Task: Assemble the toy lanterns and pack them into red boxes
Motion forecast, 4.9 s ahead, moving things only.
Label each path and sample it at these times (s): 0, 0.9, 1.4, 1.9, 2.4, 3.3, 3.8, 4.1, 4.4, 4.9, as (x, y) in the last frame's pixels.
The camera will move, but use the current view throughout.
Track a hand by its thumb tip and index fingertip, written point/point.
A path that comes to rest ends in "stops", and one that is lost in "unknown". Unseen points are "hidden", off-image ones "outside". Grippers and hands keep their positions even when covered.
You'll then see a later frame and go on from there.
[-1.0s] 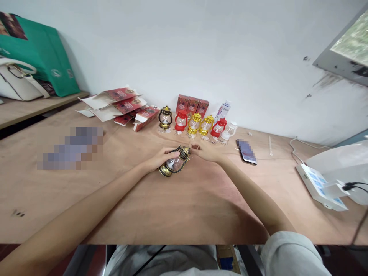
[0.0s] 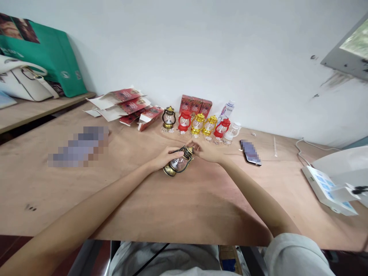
bronze toy lantern: (179, 161) (180, 162) (180, 162) (180, 163) (180, 162) (183, 163) (183, 158) (183, 157) (207, 149) (215, 148)
right hand: (194, 151)/(187, 149) (187, 148)/(188, 151) (189, 145)/(191, 149) (192, 145)/(193, 148) (192, 144)/(193, 150) (193, 142)/(195, 142) (181, 157)/(194, 133) (180, 159)/(187, 146) (204, 148)/(212, 136) (208, 160)/(210, 152)

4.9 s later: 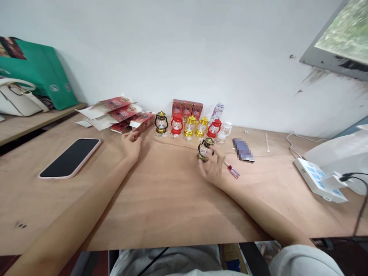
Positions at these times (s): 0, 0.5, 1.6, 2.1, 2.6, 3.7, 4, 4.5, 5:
red cardboard lantern box: (142, 123) (173, 101) (191, 158) (180, 142) (188, 154) (180, 153) (180, 153) (184, 147) (185, 152)
left hand: (139, 137)/(138, 132) (172, 161)/(174, 151) (176, 165)/(175, 142) (175, 159)/(168, 141) (176, 166)/(177, 150) (176, 163)/(175, 157) (178, 167)/(173, 154) (177, 166)/(176, 144) (176, 161)/(177, 144)
right hand: (201, 161)/(202, 153) (182, 168)/(189, 145) unknown

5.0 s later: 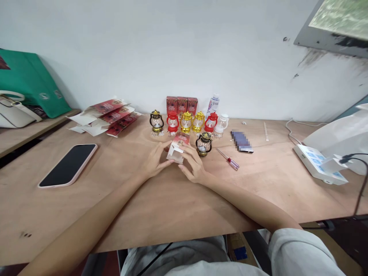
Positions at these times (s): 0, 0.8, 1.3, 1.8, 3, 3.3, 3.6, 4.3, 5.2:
red cardboard lantern box: (178, 149) (178, 149) (181, 148) (179, 149) (177, 145) (178, 146) (182, 149) (182, 159) (181, 160)
left hand: (174, 159)/(173, 142) (173, 156)/(173, 146) (175, 160)/(178, 147) (174, 156)/(174, 146) (169, 154)/(169, 158) (171, 155)/(173, 156) (174, 159)/(176, 151) (183, 172)/(180, 154) (182, 174)/(172, 152)
right hand: (180, 166)/(176, 154) (181, 162)/(178, 151) (192, 157)/(183, 149) (190, 159)/(179, 150) (188, 163)/(177, 153) (183, 159)/(177, 151) (185, 160)/(180, 152) (190, 147)/(189, 139) (188, 159)/(178, 158)

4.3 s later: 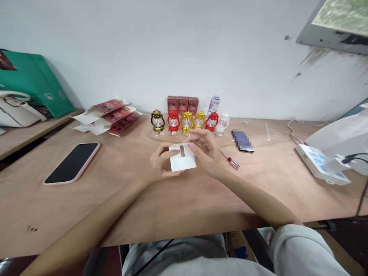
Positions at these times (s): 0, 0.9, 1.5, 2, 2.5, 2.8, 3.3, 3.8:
red cardboard lantern box: (182, 157) (181, 159) (187, 164) (187, 164) (188, 165) (188, 165) (187, 163) (184, 160)
left hand: (184, 171)/(180, 152) (182, 173)/(173, 151) (186, 178)/(184, 159) (187, 180)/(183, 161) (186, 179)/(184, 162) (187, 180)/(185, 162) (187, 177)/(183, 159) (186, 171)/(178, 154)
right hand: (190, 146)/(189, 138) (188, 157)/(178, 156) (189, 165)/(183, 155) (190, 157)/(184, 155) (189, 162)/(183, 156) (190, 156)/(186, 155) (188, 156)/(185, 155) (189, 150)/(179, 148)

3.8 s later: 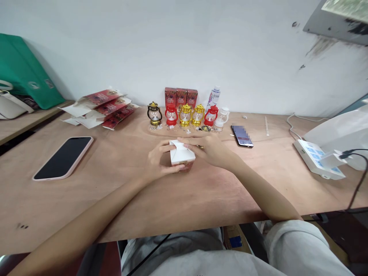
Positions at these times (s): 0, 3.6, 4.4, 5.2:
bronze toy lantern: (204, 131) (204, 131) (203, 137) (216, 124)
red cardboard lantern box: (182, 155) (176, 144) (173, 146) (176, 144)
left hand: (183, 166)/(175, 149) (179, 161)/(168, 135) (173, 154)/(170, 137) (179, 158)/(162, 139)
right hand: (186, 145)/(175, 142) (182, 156)/(182, 139) (194, 149)/(200, 135) (211, 124)/(214, 120)

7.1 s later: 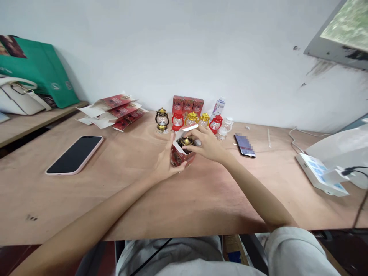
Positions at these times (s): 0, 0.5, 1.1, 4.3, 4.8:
red cardboard lantern box: (182, 152) (184, 151) (184, 151) hidden (168, 103)
right hand: (183, 148)/(185, 140) (187, 144)/(184, 145) (193, 138)/(189, 129) unknown

